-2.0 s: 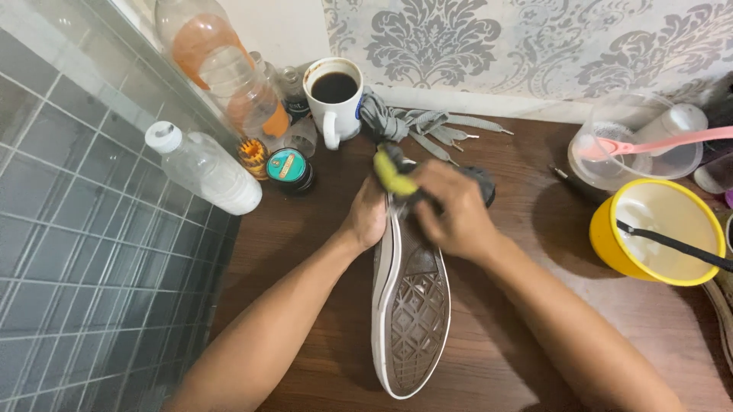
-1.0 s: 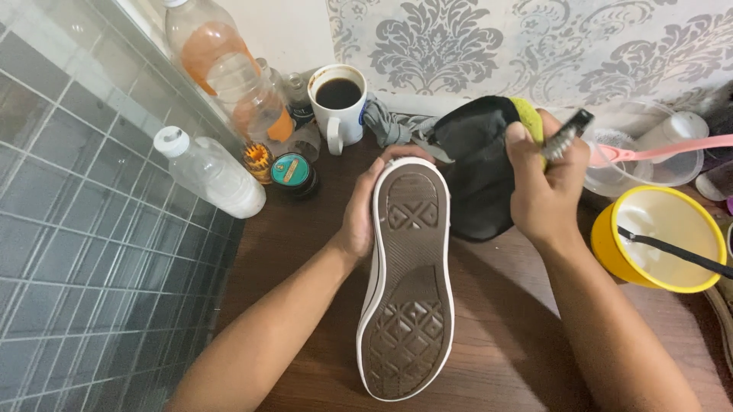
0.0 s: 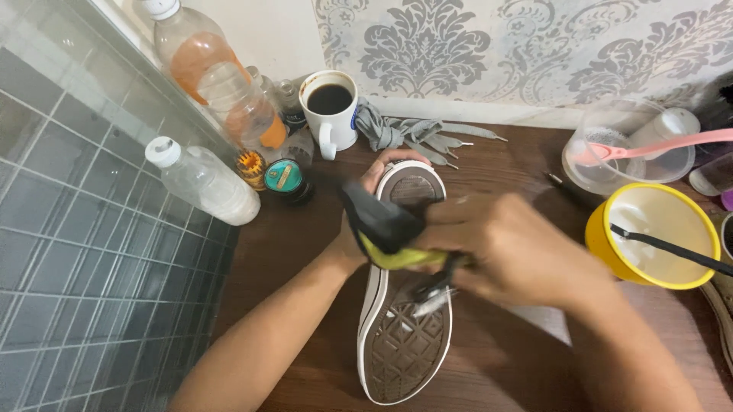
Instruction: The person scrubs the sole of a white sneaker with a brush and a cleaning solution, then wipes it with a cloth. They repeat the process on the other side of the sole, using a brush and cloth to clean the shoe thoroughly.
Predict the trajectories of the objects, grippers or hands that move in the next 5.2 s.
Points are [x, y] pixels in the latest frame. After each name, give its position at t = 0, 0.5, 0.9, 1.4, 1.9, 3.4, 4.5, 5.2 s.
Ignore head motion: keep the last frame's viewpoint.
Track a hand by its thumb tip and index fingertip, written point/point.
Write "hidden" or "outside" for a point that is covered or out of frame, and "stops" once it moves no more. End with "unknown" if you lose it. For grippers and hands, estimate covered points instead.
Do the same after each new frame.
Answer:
white sneaker with brown sole: [405, 292] [396, 258] [392, 241] [412, 192] [440, 253] [412, 257] [387, 258] [375, 257]
small black scrub brush: [441, 284] [521, 157] [470, 220] [531, 154] [519, 185] [621, 235] [518, 236] [466, 213]
yellow-green and gray cloth: [395, 232] [530, 231] [547, 207] stops
left hand: [382, 165]/[418, 167] [339, 143]/[388, 142] [304, 139]/[352, 116] [316, 133]/[357, 125] [404, 266]/[460, 206] [401, 245]/[404, 237] [353, 229]/[402, 228] [440, 300]/[389, 205]
right hand: [451, 268]/[426, 259] [511, 176]/[519, 159] [439, 248]/[440, 218] [490, 207]/[480, 183] [486, 224]/[477, 197] [632, 245]/[616, 235] [542, 233]/[525, 225] [453, 199]/[471, 206]

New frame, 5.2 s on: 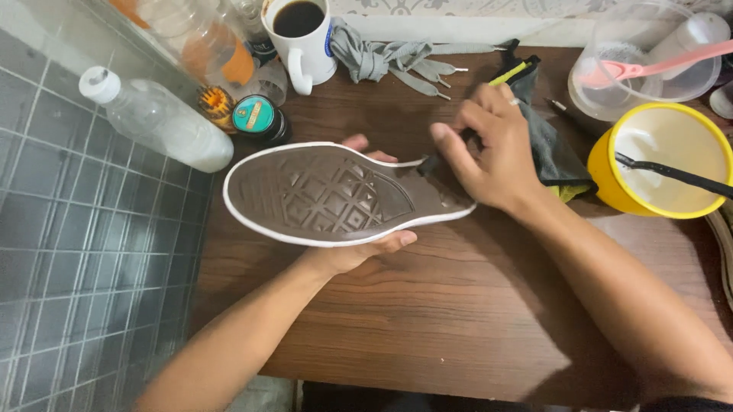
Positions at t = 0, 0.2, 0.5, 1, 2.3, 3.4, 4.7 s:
small black scrub brush: [452, 147] [463, 125] [455, 128] [440, 148] [466, 124] [504, 110] [466, 122]
left hand: [420, 240]/[363, 138] [418, 224]/[397, 147] [422, 224]/[419, 204] [406, 230]/[403, 229] [412, 232]/[416, 221] [408, 226]/[415, 171] [396, 219]/[414, 169]
right hand: [438, 131]/[459, 139] [430, 114]/[455, 130] [425, 125]/[450, 137] [412, 138]/[438, 158] [433, 115]/[459, 133] [476, 93]/[489, 117] [434, 106]/[458, 128]

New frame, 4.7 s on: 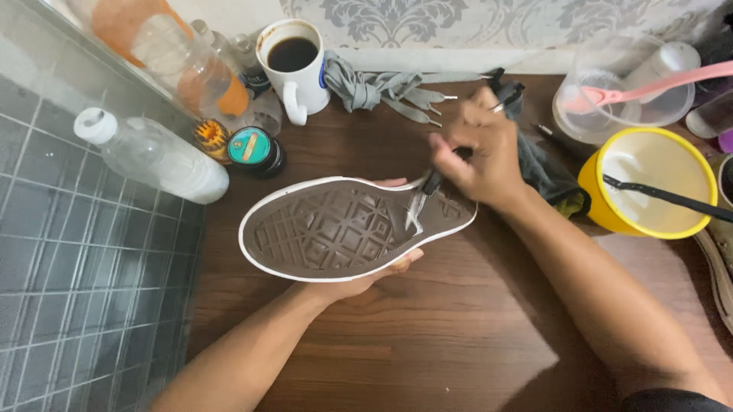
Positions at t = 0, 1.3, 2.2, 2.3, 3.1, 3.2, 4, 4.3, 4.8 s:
small black scrub brush: [460, 153] [443, 168] [442, 171] [442, 174] [443, 169] stops
left hand: [397, 252]/[413, 201] [374, 247]/[407, 217] [374, 225]/[414, 210] [375, 226]/[412, 210] [382, 232]/[409, 205] [383, 229]/[409, 201] [396, 240]/[406, 198] [405, 240]/[409, 194] [409, 243]/[407, 192]
right hand: [430, 138]/[453, 158] [412, 153]/[432, 173] [410, 164]/[427, 178] [413, 165]/[435, 182] [409, 161]/[424, 177] [412, 165]/[424, 177] [410, 155]/[428, 175] [411, 159]/[425, 176] [413, 155]/[435, 174]

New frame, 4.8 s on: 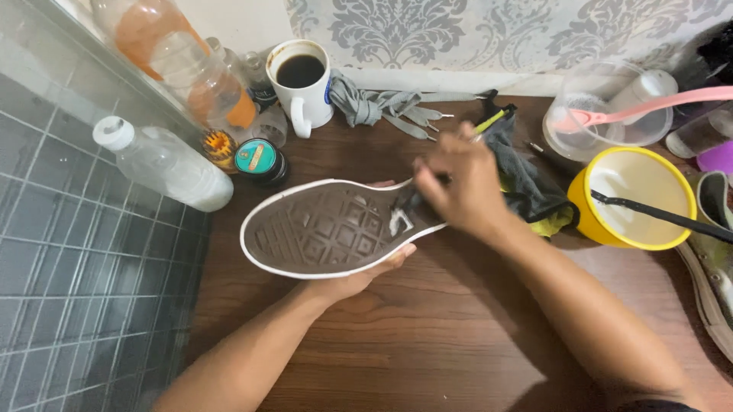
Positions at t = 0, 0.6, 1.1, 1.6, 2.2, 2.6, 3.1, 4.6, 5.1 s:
white sneaker with brown sole: [347, 227] [341, 217] [339, 224] [330, 221] [335, 216] [338, 228] [336, 229] [343, 230] [343, 229]
small black scrub brush: [441, 179] [582, 176] [578, 191] [480, 202] [460, 196] [437, 214] [426, 254] [483, 208] [475, 249]
yellow-green and gray cloth: [527, 177] [527, 177] [527, 166] [503, 220] [488, 222] [496, 198] [474, 204] [470, 237] [463, 259]
left hand: [409, 248]/[407, 200] [403, 243]/[388, 180] [399, 245]/[355, 180] [405, 238]/[357, 182] [398, 229]/[373, 176] [405, 240]/[372, 186] [408, 233]/[374, 179] [404, 247]/[362, 187] [417, 251]/[378, 185]
right hand: [413, 166]/[433, 184] [565, 189]/[557, 184] [616, 165]/[614, 148] [481, 178]/[469, 163] [446, 180]/[440, 170] [416, 184]/[411, 174] [388, 228]/[380, 226] [444, 180]/[438, 189] [421, 228]/[408, 238]

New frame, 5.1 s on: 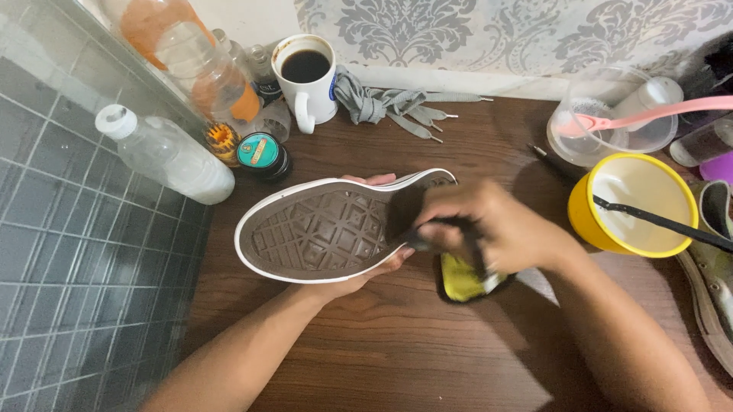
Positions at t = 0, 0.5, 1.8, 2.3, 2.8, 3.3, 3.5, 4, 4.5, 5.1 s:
white sneaker with brown sole: [344, 227] [357, 215] [377, 249] [379, 256] [375, 256] [376, 259] [377, 257] [373, 258] stops
small black scrub brush: [476, 252] [531, 191] [716, 190] [685, 186] [695, 169] [476, 198] [447, 184] [448, 192] [431, 221] [437, 221]
yellow-green and gray cloth: [464, 261] [511, 237] [489, 157] stops
left hand: [418, 252]/[380, 184] [387, 266]/[382, 191] [326, 174]/[420, 200] [339, 178]/[417, 192] [331, 170]/[408, 194] [316, 173]/[398, 191] [336, 185]/[390, 178] [351, 186]/[381, 164] [351, 185]/[388, 165] [348, 184]/[389, 165]
right hand: [423, 228]/[410, 238] [512, 144]/[510, 148] [716, 197]/[699, 185] [690, 199]/[674, 168] [715, 176]/[708, 166] [432, 195]/[469, 200] [411, 178]/[450, 190] [415, 192]/[445, 206] [394, 223]/[425, 235] [403, 226]/[434, 239]

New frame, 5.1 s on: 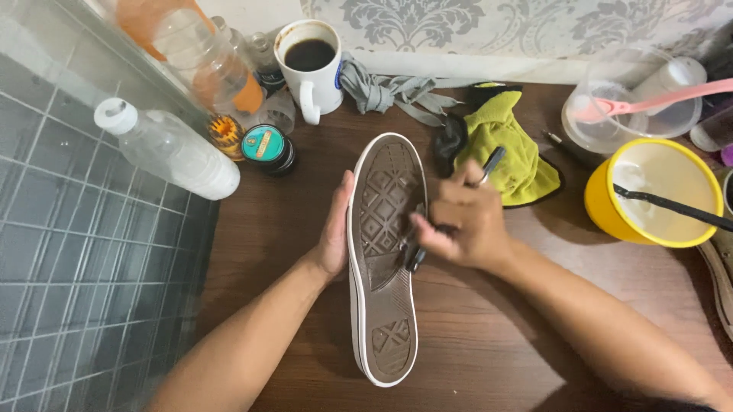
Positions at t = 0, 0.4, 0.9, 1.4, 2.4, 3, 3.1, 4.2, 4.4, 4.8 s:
white sneaker with brown sole: [384, 257] [384, 258] [386, 258] [385, 257] [384, 256] [386, 253] [383, 254] [386, 246] [385, 248] [390, 241]
small black scrub brush: [450, 214] [457, 200] [457, 205] [462, 188] [463, 185] [466, 185] [457, 197] [488, 177] [502, 167] [449, 225]
yellow-green and gray cloth: [502, 149] [502, 149] [502, 149] [502, 149] [502, 149] [502, 149] [502, 149] [484, 130] [493, 144] [468, 216]
left hand: [358, 178]/[400, 157] [355, 182]/[392, 158] [361, 184]/[399, 159] [357, 176]/[409, 161] [351, 172]/[395, 153] [350, 175]/[397, 155] [349, 174]/[397, 154] [342, 172]/[396, 172] [338, 170]/[395, 168] [327, 165]/[386, 162]
right hand: [414, 220]/[447, 233] [425, 202]/[457, 215] [424, 201]/[454, 219] [432, 177]/[460, 194] [431, 173]/[458, 192] [430, 172]/[460, 194] [423, 182]/[454, 204] [473, 168]/[485, 153] [491, 143]/[510, 139] [415, 194]/[408, 165]

